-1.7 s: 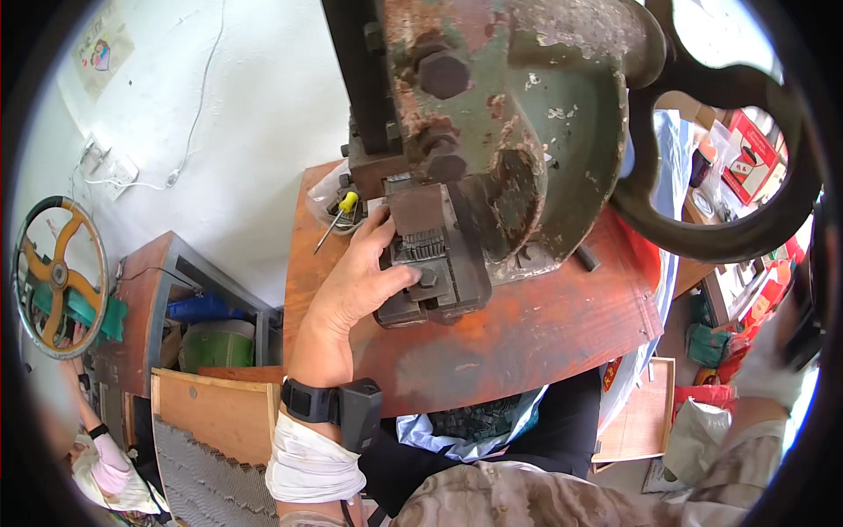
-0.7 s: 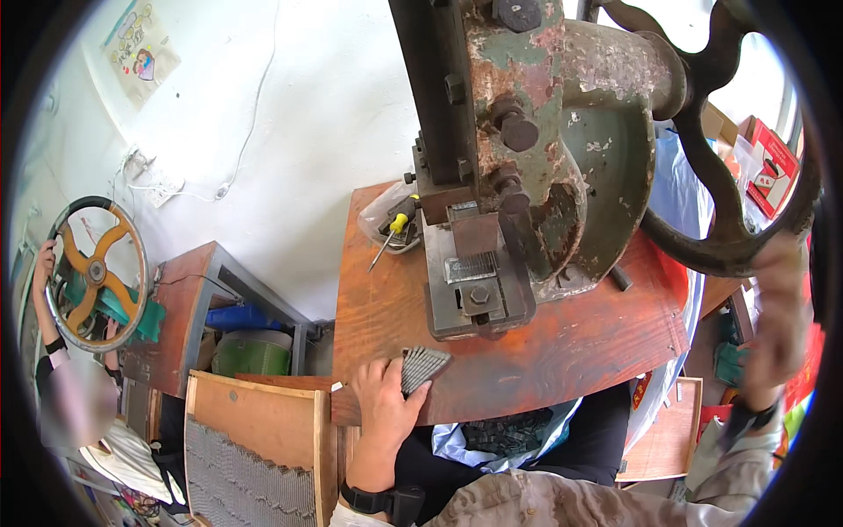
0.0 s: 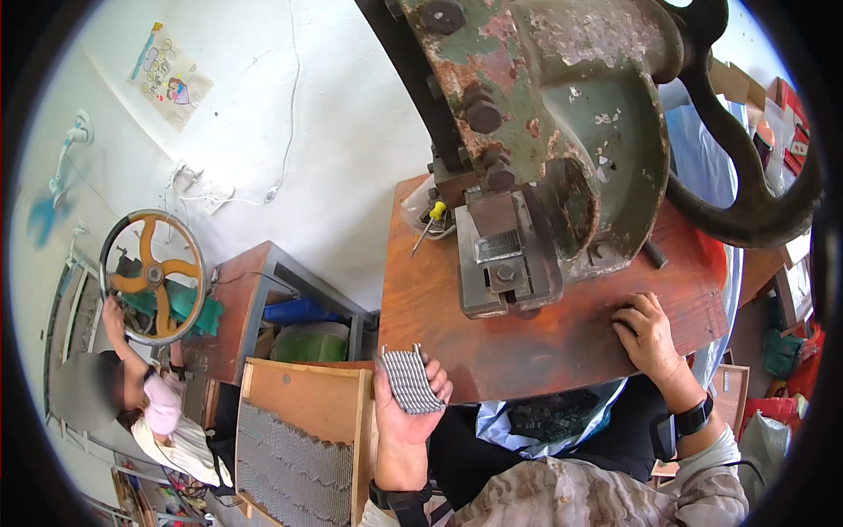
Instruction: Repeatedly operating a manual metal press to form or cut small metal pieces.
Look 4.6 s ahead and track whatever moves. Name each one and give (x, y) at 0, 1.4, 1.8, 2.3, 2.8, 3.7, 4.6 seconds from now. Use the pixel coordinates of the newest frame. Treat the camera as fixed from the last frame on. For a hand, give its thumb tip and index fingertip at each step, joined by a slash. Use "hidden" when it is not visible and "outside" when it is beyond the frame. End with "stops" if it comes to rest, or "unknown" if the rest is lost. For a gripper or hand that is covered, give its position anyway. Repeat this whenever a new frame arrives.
bundle of thin metal pins: hidden (261, 399) (263, 399) (262, 395) (261, 393) (281, 357) (466, 350)
left hand: (370, 359)/(421, 355) (270, 399)/(250, 402) (257, 404)/(252, 388) (258, 405)/(253, 389) (258, 405)/(255, 389) (283, 369)/(283, 343) (463, 369)/(456, 333)
right hand: (620, 327)/(619, 318) (651, 309)/(648, 303) (653, 307)/(650, 302) (660, 304)/(657, 297) (657, 308)/(653, 300) (629, 318)/(629, 309) (481, 368)/(473, 320)

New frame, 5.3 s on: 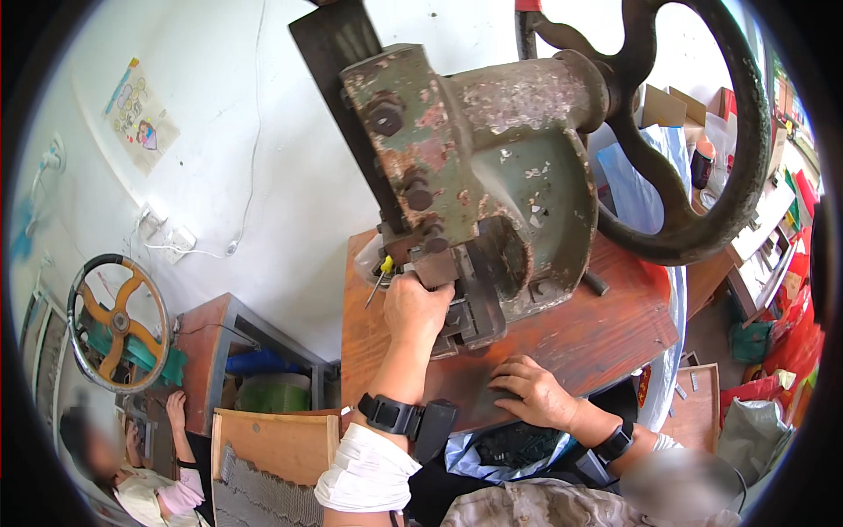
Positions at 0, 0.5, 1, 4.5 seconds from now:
bundle of thin metal pins: (429, 285) (452, 296) (453, 288) (449, 388)
left hand: (449, 284)/(432, 278) (426, 293)/(428, 272) (434, 285)/(434, 264) (436, 410)/(414, 388)
right hand: (502, 402)/(495, 385) (473, 312)/(478, 290) (447, 305)/(470, 264) unknown

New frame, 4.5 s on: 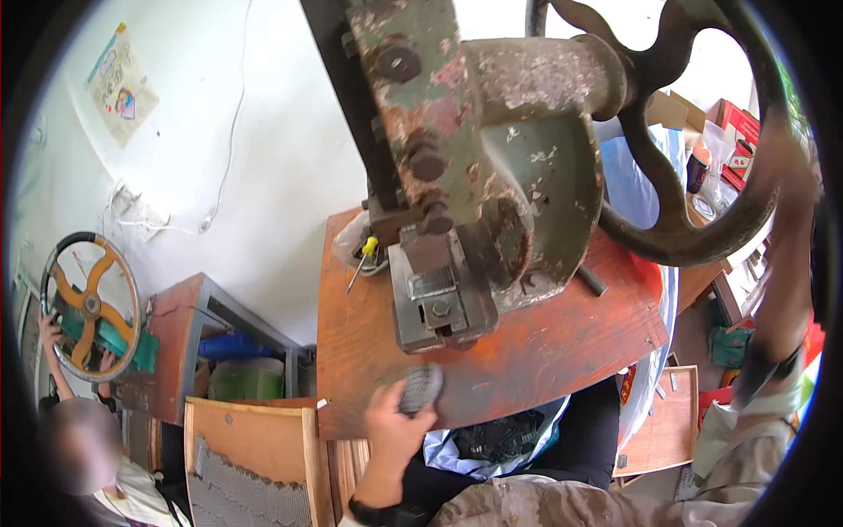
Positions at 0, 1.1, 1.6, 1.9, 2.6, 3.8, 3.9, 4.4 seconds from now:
bundle of thin metal pins: (420, 389) (409, 423) (477, 448) hidden hidden hidden hidden hidden
left hand: (408, 411)/(384, 388) (387, 417)/(428, 412) (475, 458)/(462, 450) (239, 461)/(232, 453) (207, 480)/(199, 463) (200, 473)/(192, 462) (203, 477)/(196, 463) (185, 469)/(181, 463)

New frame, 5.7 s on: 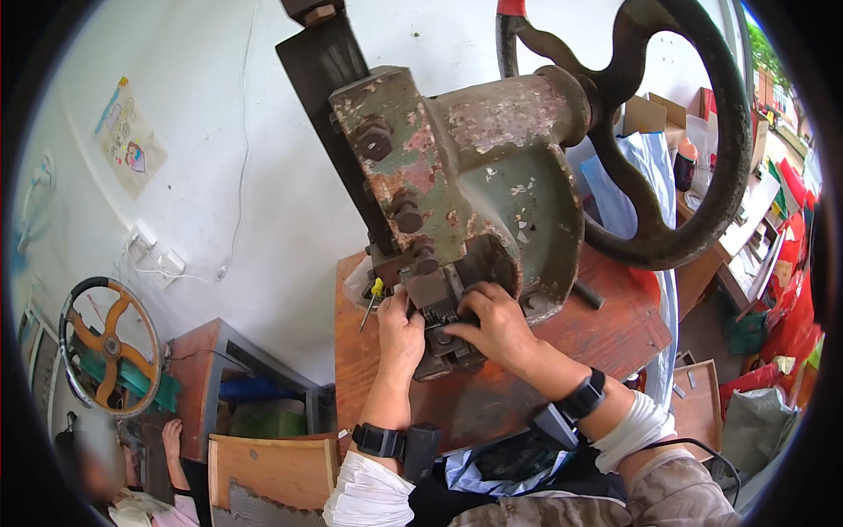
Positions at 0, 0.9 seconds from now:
right hand: (454, 330)/(465, 304) (452, 334)/(447, 295)

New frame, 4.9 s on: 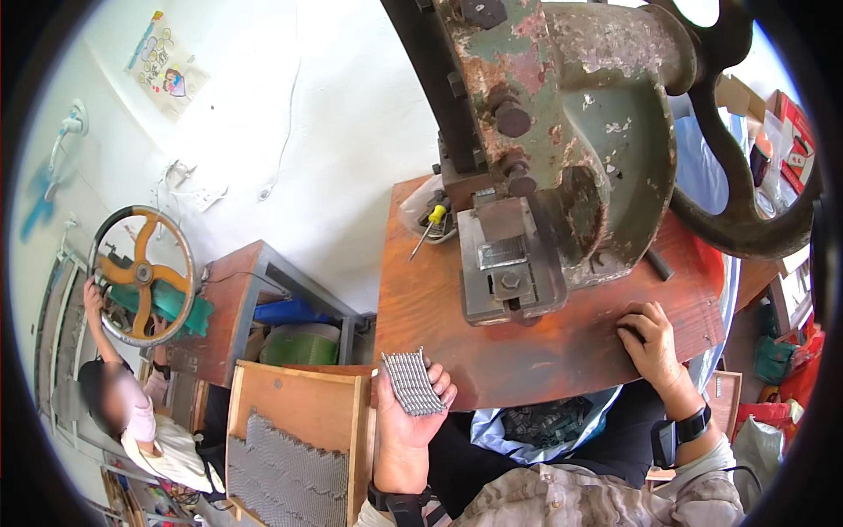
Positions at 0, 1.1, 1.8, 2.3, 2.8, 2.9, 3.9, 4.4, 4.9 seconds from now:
bundle of thin metal pins: hidden hidden (261, 426) (258, 426) (261, 426) (260, 426) (270, 385) (502, 356) (490, 357)
left hand: (379, 362)/(425, 365) (254, 419)/(245, 413) (262, 438)/(255, 422) (264, 435)/(256, 418) (262, 436)/(256, 422) (261, 437)/(255, 421) (279, 398)/(270, 377) (498, 378)/(495, 335) (486, 378)/(479, 335)
right hand: (623, 333)/(624, 324) (633, 327)/(632, 320) (647, 314)/(645, 309) (649, 314)/(647, 308) unknown

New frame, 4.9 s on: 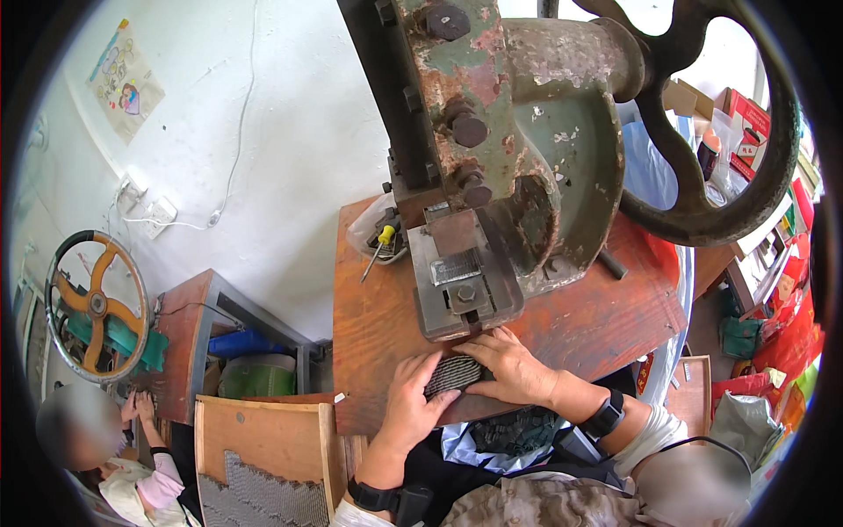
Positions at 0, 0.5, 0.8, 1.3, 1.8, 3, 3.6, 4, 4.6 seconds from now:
bundle of thin metal pins: (454, 374) (462, 375) (465, 373) (404, 323) (449, 269) (461, 263) stops
left hand: (453, 395)/(440, 353) (461, 396)/(446, 357) (462, 395)/(450, 358) (417, 336)/(389, 309) (448, 256)/(443, 244) (436, 263)/(433, 237) (436, 266)/(429, 239) (436, 265)/(433, 241) (438, 268)/(439, 243)
right hand: (476, 392)/(456, 342) (480, 389)/(462, 337) (471, 393)/(470, 338) (505, 379)/(498, 353) (501, 379)/(496, 357) (461, 287)/(471, 233) (473, 283)/(477, 240) (462, 281)/(473, 229) (470, 277)/(478, 227)

